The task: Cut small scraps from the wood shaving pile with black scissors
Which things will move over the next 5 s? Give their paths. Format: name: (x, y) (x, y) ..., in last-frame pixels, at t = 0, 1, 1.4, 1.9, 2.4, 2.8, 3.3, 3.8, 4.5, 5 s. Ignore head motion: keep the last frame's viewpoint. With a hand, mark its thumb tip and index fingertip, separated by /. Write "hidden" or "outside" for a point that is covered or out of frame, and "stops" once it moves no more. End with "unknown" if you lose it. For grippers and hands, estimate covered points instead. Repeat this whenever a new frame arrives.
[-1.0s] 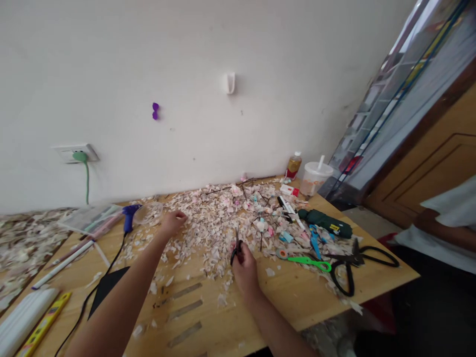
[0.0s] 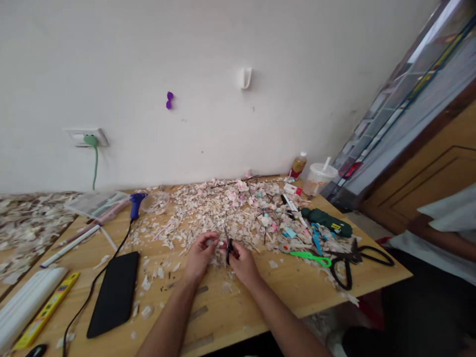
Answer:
small black scissors: (229, 247) (238, 245) (232, 249) (233, 250) (239, 246) (235, 245) (223, 252) stops
small pale shaving scrap: (220, 238) (223, 243) (215, 244) (219, 242) (229, 243) (214, 237) stops
left hand: (219, 241)/(217, 236) (220, 241)/(220, 241) (214, 237)/(214, 231) (224, 250)/(220, 227) (229, 251)/(230, 238) (217, 239)/(215, 238) (210, 237)/(208, 237) stops
right hand: (223, 252)/(222, 250) (232, 245)/(232, 244) (224, 254)/(229, 243) (228, 252)/(227, 251) (231, 247)/(232, 243) (230, 250)/(229, 243) (226, 257)/(225, 252) stops

